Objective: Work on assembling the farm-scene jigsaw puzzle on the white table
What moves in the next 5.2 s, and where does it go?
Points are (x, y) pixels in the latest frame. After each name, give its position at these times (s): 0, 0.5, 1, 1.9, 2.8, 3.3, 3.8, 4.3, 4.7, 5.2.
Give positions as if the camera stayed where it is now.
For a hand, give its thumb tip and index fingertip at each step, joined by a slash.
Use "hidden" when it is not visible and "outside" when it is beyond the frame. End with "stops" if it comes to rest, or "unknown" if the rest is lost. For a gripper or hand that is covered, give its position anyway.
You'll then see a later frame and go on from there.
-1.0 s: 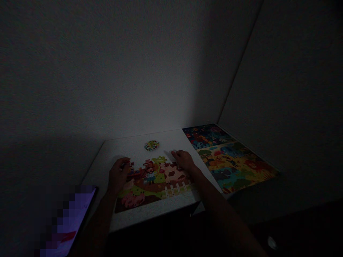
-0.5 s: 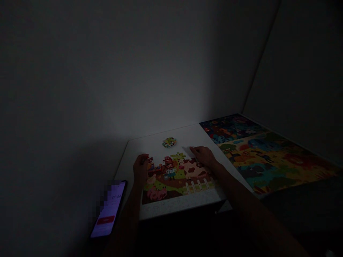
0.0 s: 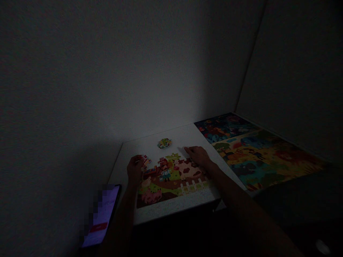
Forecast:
red and white puzzle piece: (145, 160) (160, 140) (165, 141) hidden hidden hidden hidden hidden hidden hidden
cow-spotted puzzle piece: hidden hidden hidden (181, 144) (164, 141) stops
left hand: (144, 159)/(141, 158) (160, 138)/(158, 135) (159, 139)/(161, 140) (171, 143)/(174, 143) (183, 151)/(182, 153) (182, 148)/(180, 152) (183, 145)/(182, 150) (179, 143)/(179, 149) (177, 142)/(176, 149) (175, 143)/(173, 149)
right hand: (185, 147)/(187, 156) (185, 147)/(187, 155) (185, 150)/(189, 157) (183, 140)/(186, 138) (182, 143)/(183, 145) (181, 156)/(184, 159) (178, 163)/(178, 161) (178, 160)/(177, 159) (177, 158)/(180, 159) (175, 157)/(180, 158)

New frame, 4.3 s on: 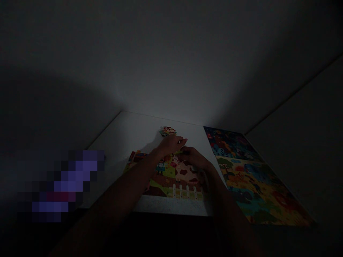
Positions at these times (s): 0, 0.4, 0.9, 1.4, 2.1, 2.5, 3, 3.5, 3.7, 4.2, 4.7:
red barn puzzle piece: (161, 151) (161, 151) (161, 151) (159, 147) (165, 131) (154, 125) (166, 130) (169, 130) hidden hidden hidden
yellow-green puzzle piece: (177, 153) (176, 152) (176, 150) (176, 145) (177, 143) (177, 143) (177, 143) (179, 138) (177, 132) (171, 129) (169, 129)
left hand: (187, 140)/(182, 146) (185, 139)/(178, 144) (181, 137)/(175, 143) (174, 141)/(167, 146) (167, 124)/(166, 125) (151, 118)/(148, 120) (163, 122)/(161, 125) (166, 125)/(167, 127) (161, 124)/(163, 126) (165, 115)/(167, 120) (145, 152)/(148, 148)
right hand: (178, 157)/(176, 155) (179, 155)/(181, 157) (178, 153)/(181, 155) (179, 146)/(183, 152) (180, 145)/(183, 150) (180, 144)/(183, 150) (179, 144)/(182, 150) (182, 140)/(185, 147) (180, 133)/(182, 141) (177, 127)/(176, 135) (179, 133)/(178, 137)

